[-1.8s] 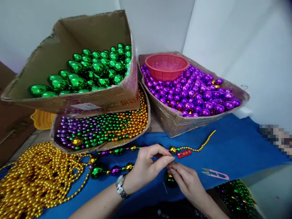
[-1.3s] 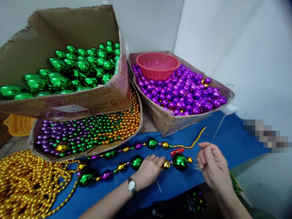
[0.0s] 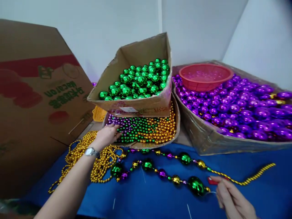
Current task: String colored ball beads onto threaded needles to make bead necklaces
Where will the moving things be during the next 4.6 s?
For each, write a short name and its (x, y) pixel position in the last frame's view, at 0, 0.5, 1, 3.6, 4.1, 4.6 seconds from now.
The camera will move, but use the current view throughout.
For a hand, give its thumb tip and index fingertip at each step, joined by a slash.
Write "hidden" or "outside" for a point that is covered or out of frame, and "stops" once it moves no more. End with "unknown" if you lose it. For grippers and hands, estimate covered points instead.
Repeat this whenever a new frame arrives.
green, purple and gold bead necklace: (148, 165) (151, 163) (164, 170) hidden hidden (181, 169)
long metal needle: (244, 161) (213, 158) (185, 168) hidden hidden (212, 158)
large gold ball bead: (124, 132) (128, 131) (170, 148) hidden hidden hidden
left hand: (121, 133)/(119, 130) (134, 133)/(133, 127) (166, 145)/(170, 141) (235, 126)/(232, 126) (234, 124)/(230, 120) (237, 109)/(225, 112)
right hand: (215, 186)/(209, 179) (224, 187)/(214, 180) (205, 197)/(197, 187) unknown

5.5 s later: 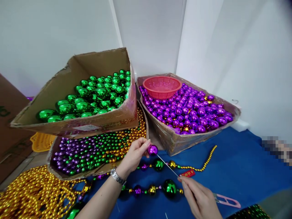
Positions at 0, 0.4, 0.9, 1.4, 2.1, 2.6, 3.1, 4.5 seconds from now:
green, purple and gold bead necklace: (138, 186) (138, 190) (139, 193) (139, 194) (138, 194) (133, 192) (120, 190) (140, 190)
long metal needle: (168, 165) (167, 171) (160, 178) (160, 181) (158, 182) (150, 173) (152, 173) (161, 174)
large purple ball bead: (153, 150) (156, 159) (151, 166) (150, 168) (148, 171) (168, 181) (168, 181) (171, 180)
left hand: (151, 141)/(150, 147) (154, 155)/(153, 155) (149, 162)/(149, 160) (148, 166)/(148, 162) (146, 168)/(146, 164) (140, 164)/(143, 158) (120, 149)/(123, 149) (154, 166)/(154, 162)
right hand: (185, 187)/(178, 180) (182, 188)/(175, 182) (180, 193)/(173, 186) (179, 195)/(172, 188) (179, 196)/(172, 189) (178, 197)/(172, 187) (179, 197)/(174, 187) (183, 192)/(176, 186)

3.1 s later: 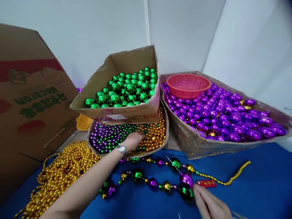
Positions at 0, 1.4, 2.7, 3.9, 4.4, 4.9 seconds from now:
green, purple and gold bead necklace: (139, 175) (158, 180) (155, 176) (165, 166) (151, 170) (156, 175)
long metal needle: (176, 167) (188, 170) hidden hidden outside outside
large purple ball bead: (186, 181) (191, 180) hidden (201, 184) (192, 181) (199, 185)
small green bead: hidden (175, 160) hidden hidden (189, 174) hidden
left hand: (139, 140)/(142, 140) (176, 162)/(175, 158) (214, 185)/(215, 191) (210, 170)/(208, 177) (193, 161)/(194, 165) (214, 178)/(213, 184)
right hand: (198, 200)/(192, 189) (204, 196)/(196, 189) (211, 180)/(207, 176) (254, 161)/(256, 156) (248, 161)/(241, 155) (210, 177)/(197, 169)

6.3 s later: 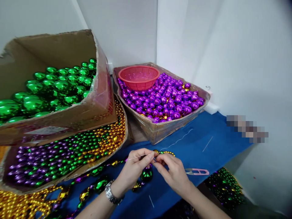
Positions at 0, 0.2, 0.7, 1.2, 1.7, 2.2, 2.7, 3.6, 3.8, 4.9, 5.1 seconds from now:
green, purple and gold bead necklace: (103, 181) (101, 181) (99, 183) (96, 180) (97, 184) (95, 182) (93, 183) (90, 184) (90, 181) (96, 196) (109, 190)
large purple ball bead: hidden hidden hidden hidden hidden hidden hidden hidden hidden (110, 144) (131, 144)
left hand: (155, 154)/(158, 158) (154, 159)/(157, 158) (148, 164)/(160, 157) (151, 159)/(153, 156) (147, 167)/(158, 160) (140, 164)/(147, 159) (129, 156)/(129, 164) (132, 150)/(131, 159) (136, 143)/(135, 151) (64, 123)/(54, 140) (105, 140)/(104, 147)
right hand: (156, 164)/(156, 165) (162, 171)/(163, 176) (153, 160)/(147, 166) (155, 188)/(158, 185) (149, 167)/(145, 175) (154, 164)/(154, 171) (152, 169)/(154, 176) (167, 139)/(165, 146) (155, 154)/(151, 153) (137, 128)/(149, 129) (145, 142)/(155, 143)

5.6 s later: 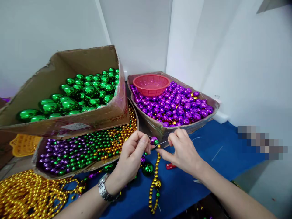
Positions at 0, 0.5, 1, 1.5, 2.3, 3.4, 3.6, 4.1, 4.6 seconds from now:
green, purple and gold bead necklace: (144, 169) (142, 166) (138, 168) (139, 167) (119, 171) (114, 171) stops
large purple ball bead: (154, 142) hidden hidden hidden (153, 158) hidden hidden (152, 162) (153, 161)
left hand: (148, 137)/(149, 145) (148, 123)/(146, 130) (154, 139)/(153, 147) (155, 143)/(153, 149) (152, 159)/(152, 166) (144, 158)/(146, 157) (142, 158)/(144, 159) (142, 165)/(150, 153) (142, 161)/(141, 169)
right hand: (160, 149)/(171, 147) (166, 152)/(165, 156) (163, 153)/(158, 153) (162, 161)/(157, 152) (159, 156)/(156, 159) (151, 155)/(151, 161) (151, 154)/(151, 158) (155, 161)/(157, 169) (159, 158)/(159, 162)

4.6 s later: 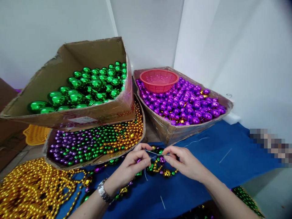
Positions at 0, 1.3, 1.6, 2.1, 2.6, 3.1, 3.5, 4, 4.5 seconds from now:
green, purple and gold bead necklace: (121, 167) (125, 167) (129, 166) (126, 164) (126, 163) (126, 165) (124, 164) (125, 168) (129, 169)
large purple ball bead: (162, 160) (160, 166) (164, 164) hidden hidden hidden (162, 158) (161, 167) (163, 171)
left hand: (150, 159)/(149, 168) (149, 153)/(154, 159) (161, 163)/(162, 169) (151, 154)/(154, 163) (155, 156)/(155, 166) (152, 155)/(155, 160) (143, 153)/(141, 163) (144, 160)/(142, 170) (157, 159)/(162, 159)
right hand: (168, 157)/(167, 161) (181, 158)/(180, 164) (156, 139)/(154, 143) (160, 159)/(154, 156) (154, 164)/(152, 169) (163, 161)/(164, 165) (182, 147)/(179, 152) (175, 157)/(176, 163) (164, 159)/(162, 166)

